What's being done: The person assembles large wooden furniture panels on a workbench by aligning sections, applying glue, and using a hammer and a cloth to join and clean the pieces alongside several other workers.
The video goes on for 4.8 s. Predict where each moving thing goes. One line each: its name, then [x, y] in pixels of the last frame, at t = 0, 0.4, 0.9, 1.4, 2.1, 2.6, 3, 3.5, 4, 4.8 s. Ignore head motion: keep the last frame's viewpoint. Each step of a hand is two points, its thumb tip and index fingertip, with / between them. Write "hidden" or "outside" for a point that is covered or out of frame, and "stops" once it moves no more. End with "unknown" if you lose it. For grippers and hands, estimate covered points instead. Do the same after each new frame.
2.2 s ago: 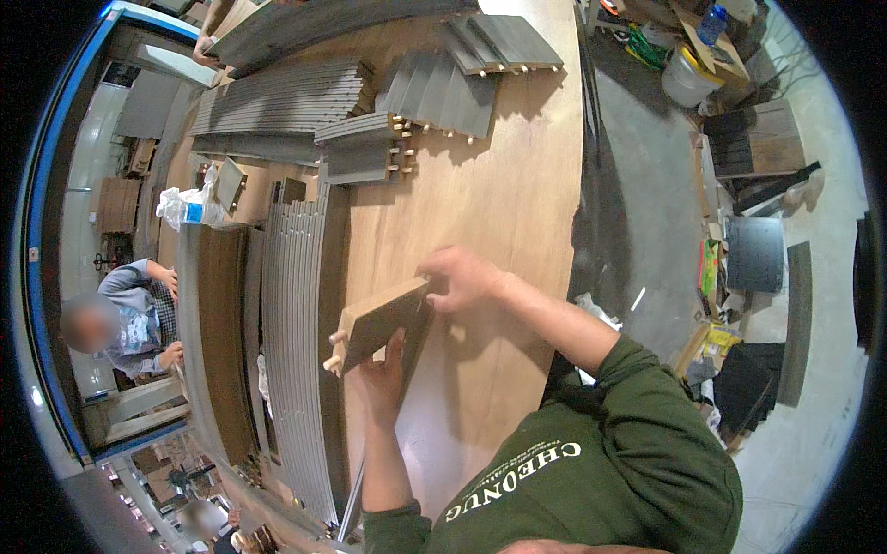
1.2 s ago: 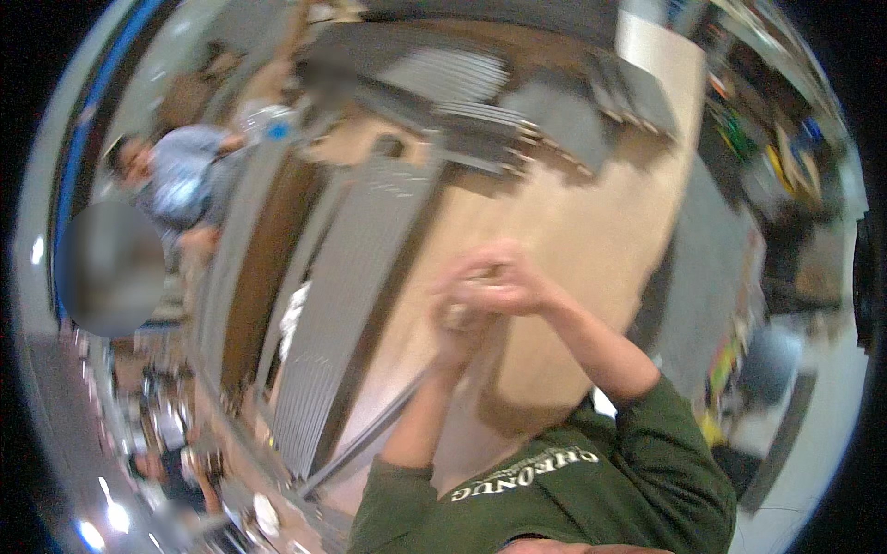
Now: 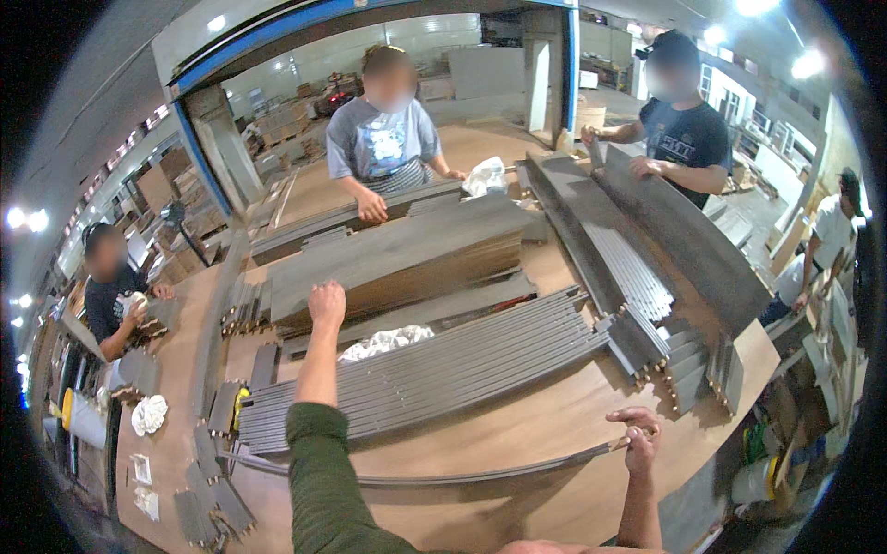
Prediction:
short gray panel with dowels: [610, 446] [608, 453] [649, 438] [680, 416] [675, 423] [656, 415] [658, 451] [631, 488] [628, 477] [612, 466]
long grooved gray rail: [430, 479] [452, 493] [536, 497] [529, 510] [541, 514] [465, 493] [399, 526] [392, 498] [366, 502] [364, 496]
long wide gray wooden panel: [395, 249] [405, 254] [480, 385] [546, 464] [540, 474] [484, 461] [436, 478] [410, 463] [403, 464] [398, 460]
left hand: [338, 290]/[334, 290] [319, 299]/[311, 303] [365, 449]/[351, 445] [403, 501]/[413, 491] [413, 476]/[455, 465] [442, 472]/[454, 437] [400, 489]/[373, 474] [315, 471]/[308, 464] [261, 505]/[230, 492] [240, 512]/[219, 489]
right hand: [630, 432]/[623, 416] [623, 425]/[626, 401] [610, 423]/[653, 397] [654, 413]/[679, 384] [664, 394]/[680, 390] [666, 379]/[688, 364] [490, 470]/[503, 424] [389, 472]/[402, 446] [395, 472]/[403, 447] [391, 466]/[400, 440]

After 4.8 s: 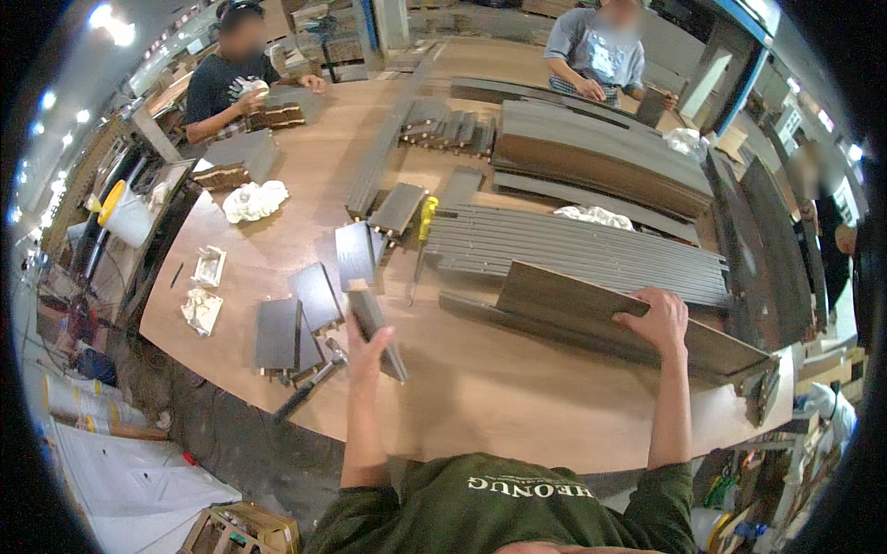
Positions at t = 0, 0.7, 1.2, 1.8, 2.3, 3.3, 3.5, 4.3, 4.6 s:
short gray panel with dowels: [754, 371] [756, 371] [759, 369] [763, 365] [762, 364] [766, 363] [767, 360] [765, 348] [762, 338]
long grooved gray rail: [582, 339] [584, 342] [599, 344] [604, 342] [607, 343] [597, 339] [599, 343] [604, 335] [602, 329]
long wide gray wooden panel: [610, 317] [610, 319] [616, 323] [616, 324] [621, 324] [613, 325] [615, 327] stops
short gray panel with dowels: [376, 330] [419, 349] stops
short gray panel with dowels: [277, 332] [275, 319] [439, 261] [455, 264] [464, 261] [459, 265] [468, 268] [462, 279] [476, 290]
left hand: [396, 333]/[360, 299] [291, 324]/[248, 310] [420, 241]/[416, 244] [428, 236]/[429, 247] [433, 229]/[430, 245] [478, 281]/[482, 259] [475, 276]/[473, 258] [447, 281]/[446, 268] [459, 280]/[457, 278]
right hand: [622, 318]/[637, 297] [616, 316]/[633, 296] [618, 321]/[633, 301] [614, 319]/[629, 301] [613, 320]/[628, 301] [613, 320]/[628, 303] [615, 320]/[630, 302] [615, 319]/[630, 310] [616, 327]/[632, 324]

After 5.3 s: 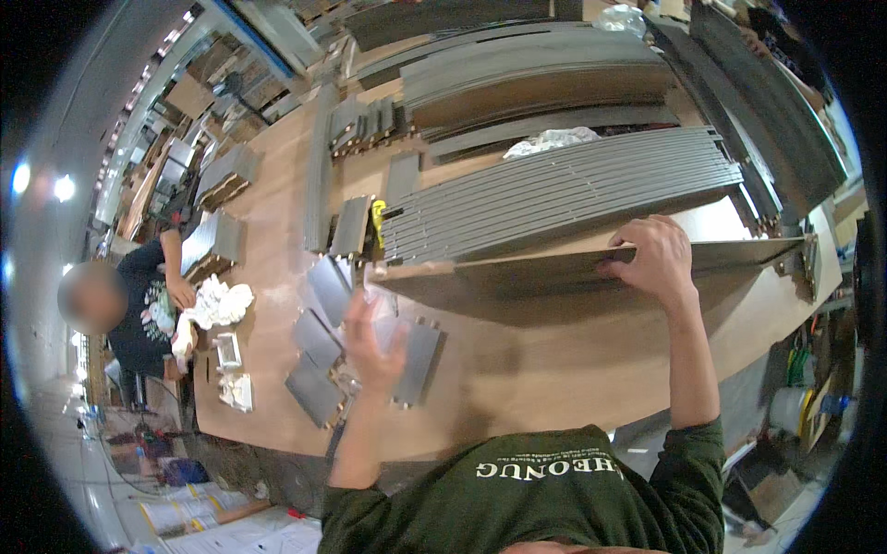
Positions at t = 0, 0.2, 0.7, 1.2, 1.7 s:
long grooved gray rail: [568, 291] [569, 290] [588, 325] [609, 321] [616, 318]
long wide gray wooden panel: [603, 269] [612, 266] [634, 306] stops
short gray panel with dowels: [419, 363] [423, 346] [360, 318] [370, 317] [381, 316]
short gray panel with dowels: [413, 283] [426, 281] [449, 349] [462, 330] [466, 328]
long grooved gray rail: [561, 226] [561, 226] [561, 226] [574, 222] [590, 252]
left hand: [410, 327]/[379, 297] [436, 366]/[414, 339] [368, 332]/[346, 307] [431, 281]/[422, 274] [485, 306]/[492, 259]
right hand: [612, 264]/[623, 245] [619, 262]/[627, 240] [667, 306]/[667, 297] [664, 322]/[669, 307] [662, 322]/[668, 308]

